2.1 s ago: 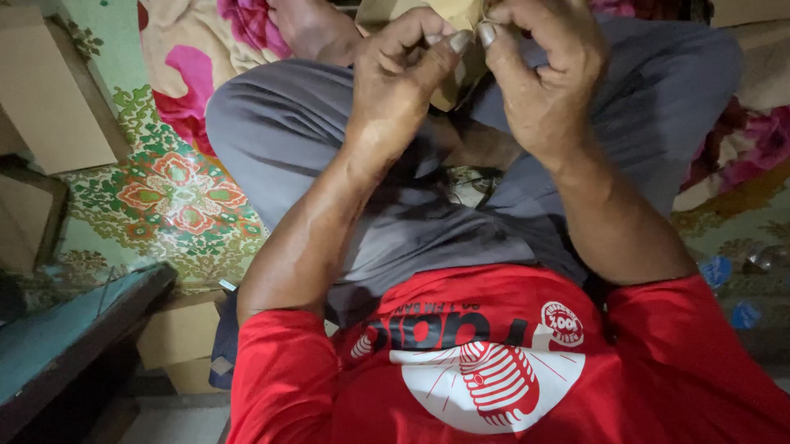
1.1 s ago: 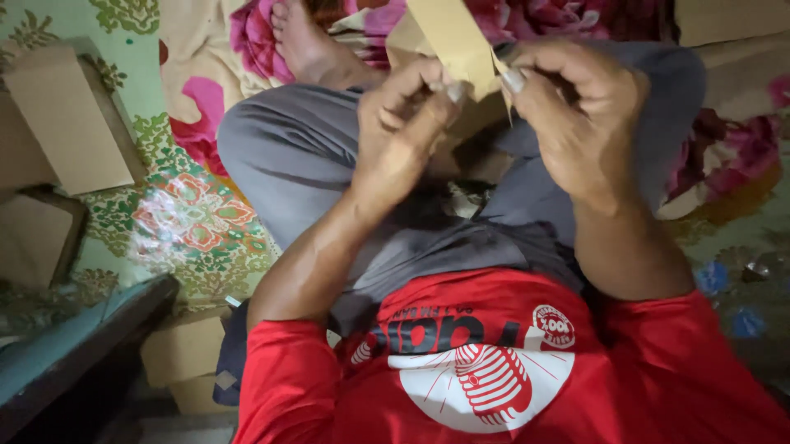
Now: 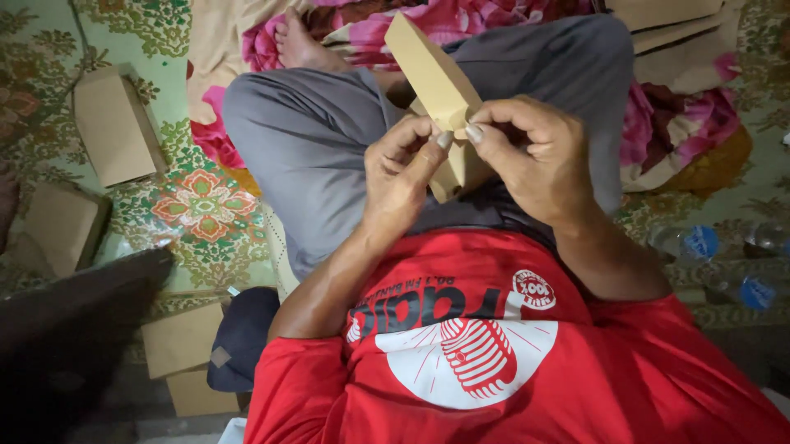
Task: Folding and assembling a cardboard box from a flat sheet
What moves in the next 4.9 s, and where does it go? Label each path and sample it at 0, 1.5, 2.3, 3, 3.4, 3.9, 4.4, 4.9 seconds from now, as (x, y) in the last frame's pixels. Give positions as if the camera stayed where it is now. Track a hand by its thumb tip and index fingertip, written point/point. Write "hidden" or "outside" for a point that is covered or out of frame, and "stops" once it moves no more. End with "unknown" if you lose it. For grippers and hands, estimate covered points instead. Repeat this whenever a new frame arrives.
brown cardboard clamshell box: (442, 99) (433, 99) (438, 98) (457, 83) (459, 83) (459, 82) (454, 86) (447, 85)
left hand: (448, 134)/(445, 146) (453, 145)/(460, 134) (441, 131)/(449, 140) (480, 121)/(486, 127) (472, 133)/(478, 126) (470, 132)/(473, 129) (471, 132)/(473, 143) (474, 133)/(473, 146)
right hand: (471, 123)/(474, 120) (473, 126)/(476, 124) (463, 134)/(474, 123) (507, 119)/(508, 112) (510, 122)/(511, 115) (510, 118)/(511, 117) (504, 118)/(503, 116) (504, 115)/(503, 115)

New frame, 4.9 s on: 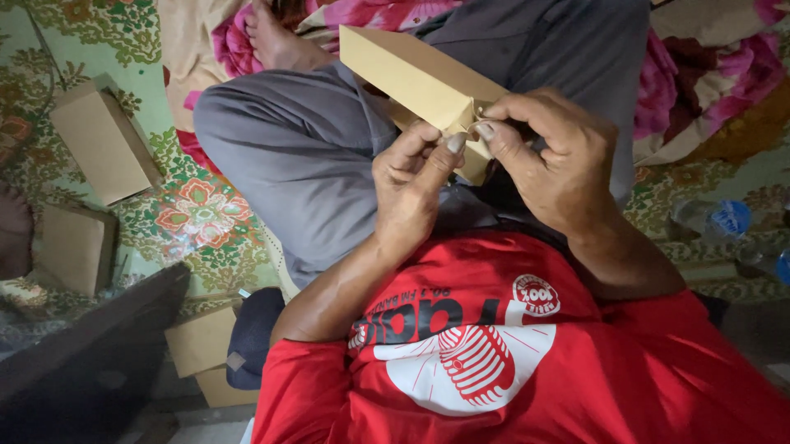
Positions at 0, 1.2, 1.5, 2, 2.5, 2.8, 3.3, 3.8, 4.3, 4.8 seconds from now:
left hand: (458, 140)/(459, 154) (457, 143)/(461, 146) (458, 142)/(458, 153) (457, 146)/(461, 143) (454, 142)/(454, 149) (454, 143)/(454, 148) (451, 146)/(452, 143) (431, 159)/(452, 139) (440, 148)/(454, 138) (442, 150)/(454, 138)
right hand: (492, 117)/(490, 117) (490, 114)/(487, 112) (498, 119)/(490, 111) (486, 115)/(490, 112) (489, 122)/(480, 116) (487, 120)/(479, 116) (473, 129)/(471, 124) (473, 129)/(471, 124) (471, 124)/(469, 122) (480, 127)/(474, 125)

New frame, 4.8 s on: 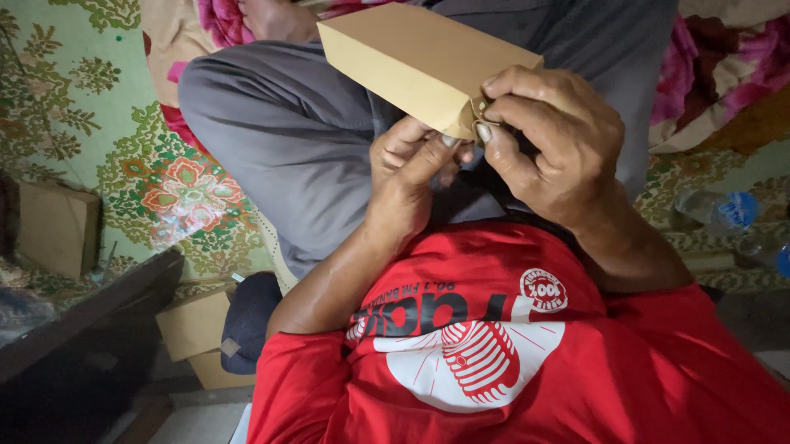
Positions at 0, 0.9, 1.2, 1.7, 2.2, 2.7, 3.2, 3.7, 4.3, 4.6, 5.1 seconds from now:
brown cardboard clamshell box: (427, 62) (430, 56) (432, 56) (431, 60) (530, 89) (472, 96) (460, 67) (453, 61) (457, 61) (460, 63) (462, 52)
left hand: (454, 137)/(467, 124) (453, 129)/(468, 119) (456, 131)/(464, 121) (459, 127)/(469, 127) (430, 115)/(390, 58) (399, 100)/(409, 55) (373, 117)/(370, 72) (379, 125)/(380, 74) (397, 125)/(366, 79) (372, 156)/(385, 91) (400, 81)/(400, 46)
right hand: (498, 113)/(491, 111) (493, 108)/(489, 110) (498, 108)/(490, 110) (514, 86)/(506, 79) outside (448, 17)/outside (422, 118)/(417, 116) (428, 41)/(410, 46) (422, 73)/(399, 64) (413, 81)/(406, 71) (426, 71)/(431, 73)

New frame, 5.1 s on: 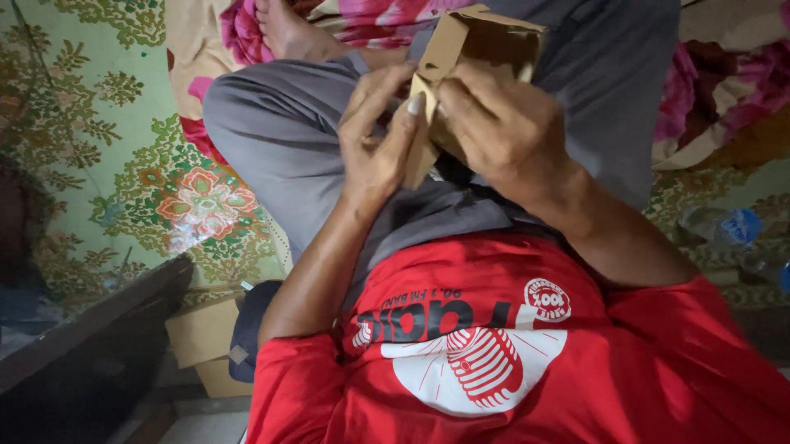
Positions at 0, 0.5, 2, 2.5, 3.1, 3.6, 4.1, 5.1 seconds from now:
brown cardboard clamshell box: (472, 74) (468, 103) (461, 110) (459, 108) (452, 110) (449, 115) (447, 112) (444, 100)
left hand: (412, 99)/(413, 68) (441, 76)/(440, 45) (444, 55)/(425, 19) (434, 54)/(429, 25) (417, 56)/(420, 32) (408, 64)/(411, 38) (397, 51)/(407, 35) (398, 51)/(406, 34)
right hand: (439, 92)/(443, 93) (511, 55)/(485, 34) (466, 87)/(468, 46) (469, 79)/(474, 42) (463, 89)/(466, 47) (443, 109)/(456, 58) (448, 103)/(452, 69) (439, 181)/(458, 99)

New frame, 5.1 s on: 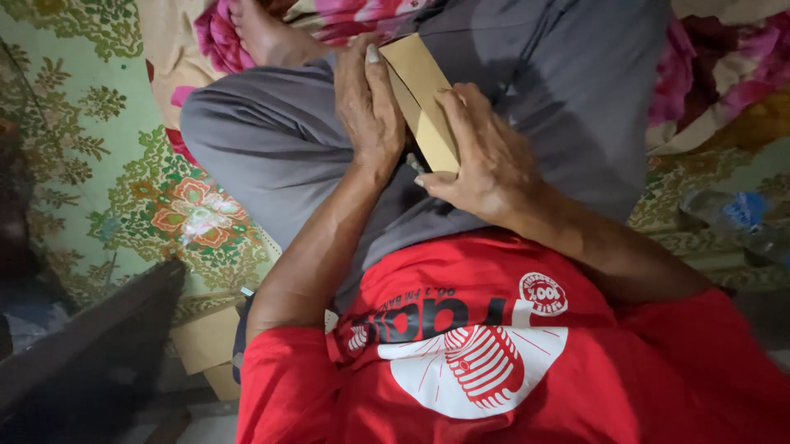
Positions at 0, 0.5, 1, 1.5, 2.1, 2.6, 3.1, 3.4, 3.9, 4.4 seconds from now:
brown cardboard clamshell box: (422, 104) (432, 95) (460, 156) (440, 132) (412, 155) (405, 160) (410, 162) (414, 163) (403, 181) (414, 189)
left hand: (369, 58)/(378, 37) (423, 109)/(383, 26) (445, 213)/(451, 93) (403, 183)/(391, 127) (366, 178)/(368, 126) (372, 170)/(380, 126) (358, 156)/(384, 124) (359, 153)/(373, 114) (380, 202)/(379, 132) (388, 201)/(403, 172)
right hand: (424, 185)/(436, 101) (463, 153)/(449, 65) (490, 194)/(420, 117) (484, 161)/(518, 53) (433, 186)/(433, 137) (425, 197)/(417, 168) (420, 207)/(408, 192) (423, 210)/(413, 197) (420, 232)/(406, 214) (424, 242)/(410, 236)

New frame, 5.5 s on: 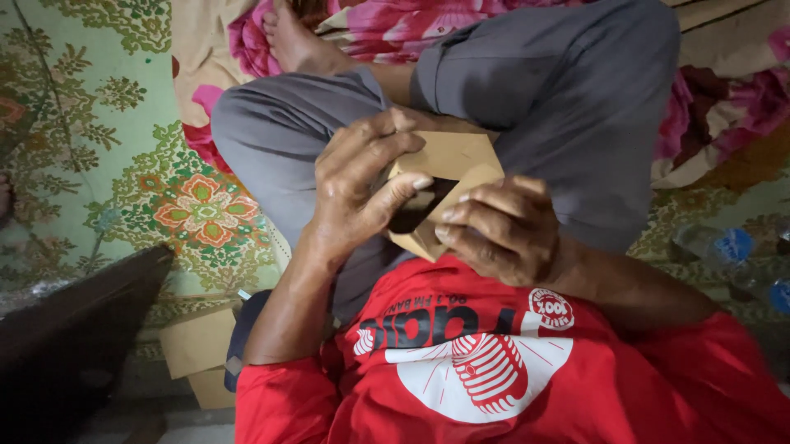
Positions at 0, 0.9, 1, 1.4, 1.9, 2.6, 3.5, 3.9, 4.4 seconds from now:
brown cardboard clamshell box: (444, 191) (443, 194) (438, 196) (424, 194) (440, 162) (453, 146) (457, 155) (464, 155) (463, 141)
left hand: (426, 177)/(420, 143) (438, 184)/(425, 142) (432, 169)/(418, 130) (413, 141)/(403, 115) (434, 156)/(419, 123) (445, 171)/(431, 123) (437, 152)/(436, 123) (444, 156)/(439, 127) (411, 155)/(425, 141)
right hand: (450, 238)/(444, 232) (443, 258)/(428, 247) (442, 262)/(425, 256) (442, 261)/(430, 265) (466, 206)/(459, 174) (478, 197)/(491, 151) (484, 152)/(501, 125) (505, 127)/(510, 117) (511, 100)/(514, 81)

